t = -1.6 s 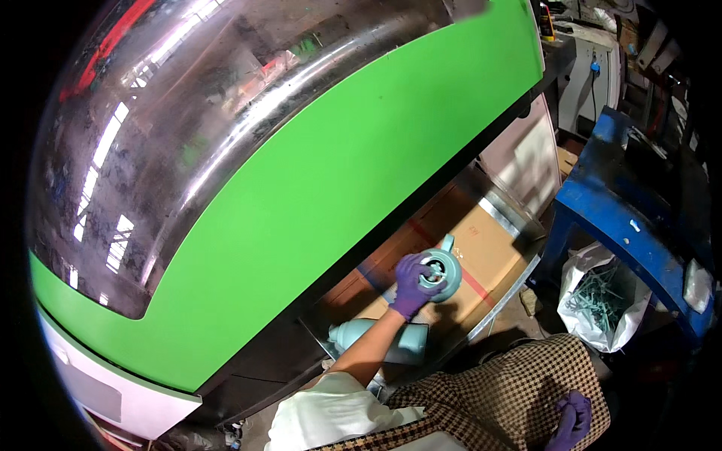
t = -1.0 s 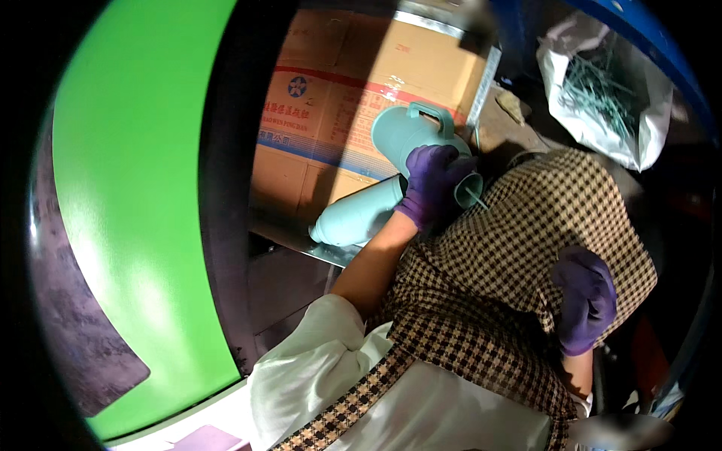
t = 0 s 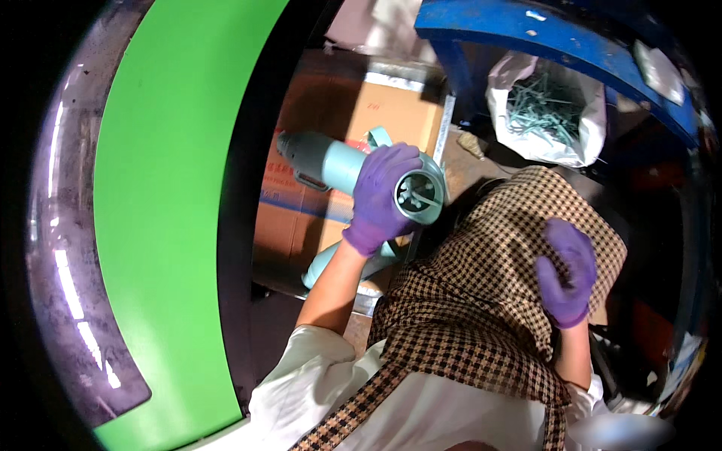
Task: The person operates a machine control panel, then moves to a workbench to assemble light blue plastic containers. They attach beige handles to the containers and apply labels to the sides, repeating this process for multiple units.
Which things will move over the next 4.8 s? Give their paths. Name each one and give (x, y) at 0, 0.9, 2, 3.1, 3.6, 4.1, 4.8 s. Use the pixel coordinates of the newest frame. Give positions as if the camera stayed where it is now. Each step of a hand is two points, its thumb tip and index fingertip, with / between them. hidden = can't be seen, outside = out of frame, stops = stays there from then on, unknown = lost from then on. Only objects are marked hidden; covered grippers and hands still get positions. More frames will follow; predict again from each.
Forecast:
light blue plastic container: (408, 180) (530, 118) (430, 169) (558, 192) (557, 200) (583, 234) (587, 240)
left hand: (426, 201)/(421, 163) (558, 164)/(566, 109) (469, 216)/(422, 156) (571, 280)/(591, 260) (492, 256)/(499, 276) (505, 305)/(523, 321) (502, 297)/(531, 263)
right hand: (544, 258)/(549, 232) (571, 319)/(601, 304) (576, 387)/(577, 389) (535, 288)/(539, 270) (612, 409)/(619, 411) (633, 383)/(637, 381) (644, 208)/(642, 199)

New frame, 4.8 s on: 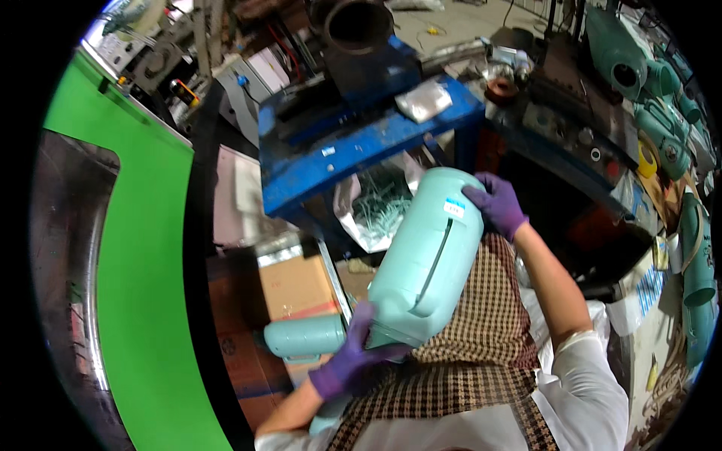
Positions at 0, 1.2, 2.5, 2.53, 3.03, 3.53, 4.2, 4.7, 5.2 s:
light blue plastic container: (426, 259) hidden hidden hidden (355, 43) stops
light blue plastic container: (307, 337) (307, 337) (343, 286) (344, 285) (389, 227) (349, 247) (341, 271) (342, 255) (387, 254)
left hand: (400, 352)/(381, 312) (379, 77)/(401, 18) (394, 314)/(361, 266) (396, 311)/(364, 264) (402, 262)/(398, 234) (322, 268)/(246, 242) (354, 292)/(281, 242) (397, 290)/(382, 246) (442, 307)/(438, 273)
right hand: (463, 188)/(466, 183) (449, 256)/(443, 253) (385, 337)/(370, 303) (388, 335)/(373, 302) (427, 319)/(419, 287) (558, 360)/(564, 355) (560, 311)/(562, 306) (385, 290)/(379, 287) (420, 325)/(410, 312)

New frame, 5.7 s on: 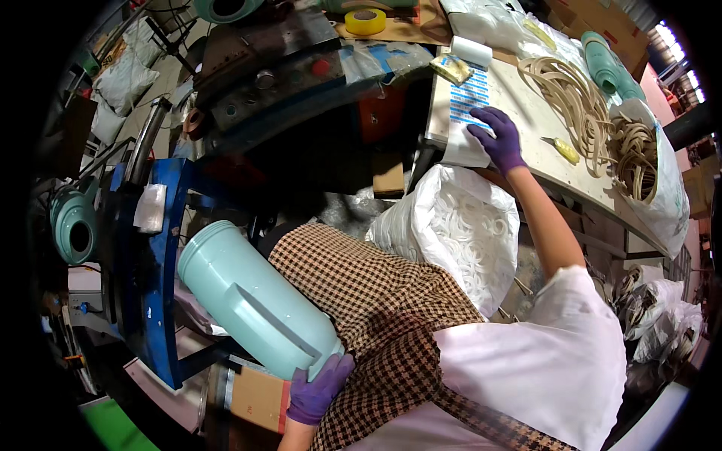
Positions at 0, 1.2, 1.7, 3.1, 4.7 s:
light blue plastic container: (74, 225) (74, 225) (74, 225) (64, 235) (265, 367)
light blue plastic container: (259, 302) (258, 306) (261, 303) (182, 397) (52, 318)
left hand: (335, 368)/(344, 359) (319, 360)/(345, 346) (316, 358)/(344, 343) (275, 417)/(244, 420) (225, 324)/(200, 210)
right hand: (472, 127)/(474, 113) (453, 119)/(456, 97) (463, 116)/(465, 111) (112, 239)/(92, 214) (272, 341)/(244, 295)

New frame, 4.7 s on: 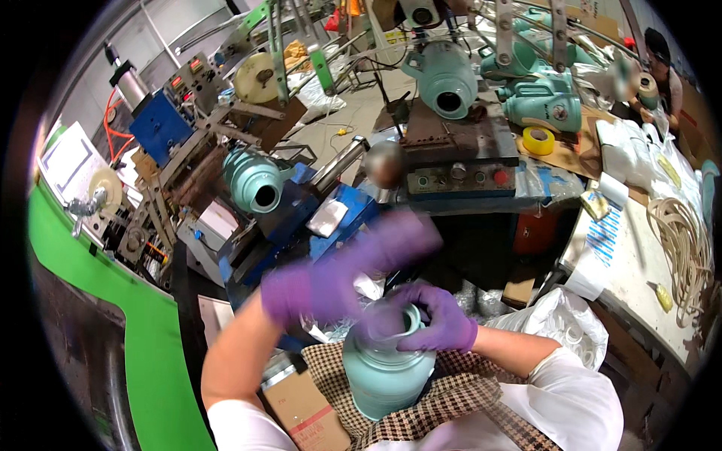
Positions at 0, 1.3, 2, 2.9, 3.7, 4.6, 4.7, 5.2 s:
light blue plastic container: (387, 363) (442, 67) (433, 94) stops
light blue plastic container: (444, 79) (526, 348) (356, 298) (375, 344) (345, 351) (457, 306) (600, 184) hidden
beige curved handle: hidden hidden hidden (402, 196) (333, 235) (433, 377) (644, 223) hidden
left hand: (373, 325)/(406, 249) (450, 100)/(438, 82) (297, 251)/(283, 216) (324, 282)/(338, 268) (330, 308)/(335, 285) (359, 385)/(375, 366) (321, 369)/(331, 364) outside
right hand: (393, 354)/(391, 316) (607, 344)/(606, 323) (646, 257)/(646, 241) (450, 259)/(445, 241) (371, 274)/(356, 260) (519, 234)/(506, 225) (626, 231)/(632, 221) (594, 180)/(594, 168)

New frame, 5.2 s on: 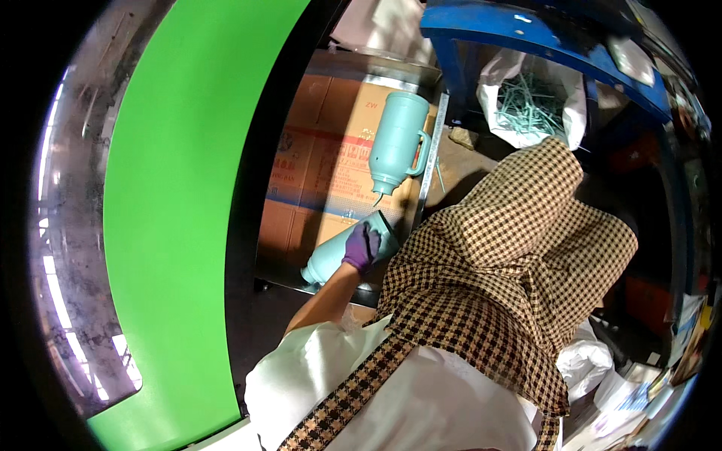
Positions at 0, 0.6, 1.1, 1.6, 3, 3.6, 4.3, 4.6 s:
light blue plastic container: (344, 250) (357, 251) (353, 239) (368, 209) (574, 128) (577, 182) (621, 183) (630, 235)
left hand: (370, 230)/(371, 228) (295, 248)/(300, 247) (308, 251)/(317, 253) (355, 186)/(327, 162) (547, 126)/(552, 69) (537, 204)/(557, 155) (572, 227)/(594, 202) (577, 261)/(605, 234)
right hand: (667, 389)/(674, 388) (619, 274)/(619, 254) (570, 388)/(559, 355) (555, 234)/(558, 208) (571, 370)/(579, 366) (599, 340)/(602, 336) (555, 236)/(558, 224) (551, 275)/(550, 264)

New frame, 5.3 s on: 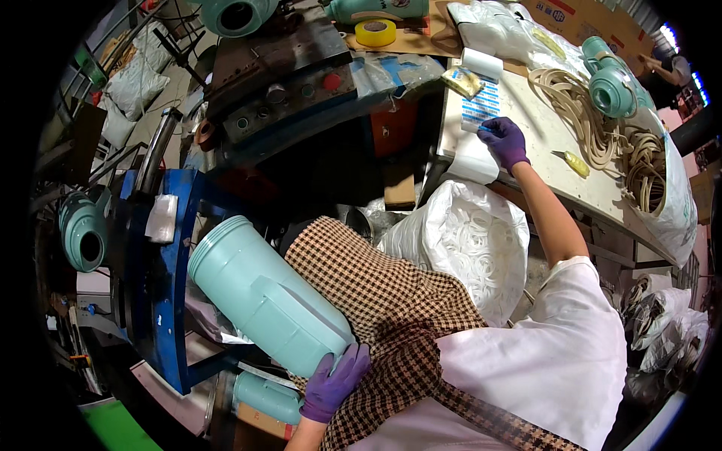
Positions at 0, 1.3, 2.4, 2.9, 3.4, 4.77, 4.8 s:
light blue plastic container: (237, 14) (237, 14) (237, 14) (237, 14) (325, 118) (243, 330) (252, 334)
light blue plastic container: (271, 299) (258, 359) (70, 248) (83, 296) stops
light blue plastic container: (85, 230) (85, 230) (298, 384) (255, 409) (116, 217) outside outside
blue and white label: (485, 129) (206, 348) hidden hidden hidden hidden hidden
left hand: (356, 365)/(360, 350) (308, 435)/(284, 417) (109, 243)/(97, 217) (258, 440)/(214, 379) (118, 329)/(106, 320) (149, 285)/(142, 249) (158, 277)/(154, 246)
right hand: (481, 134)/(482, 127) (161, 296)/(133, 262) (334, 346)/(327, 321) (231, 124)/(225, 104) (442, 179)/(428, 138) (541, 91)/(548, 71) (542, 90)/(549, 72)

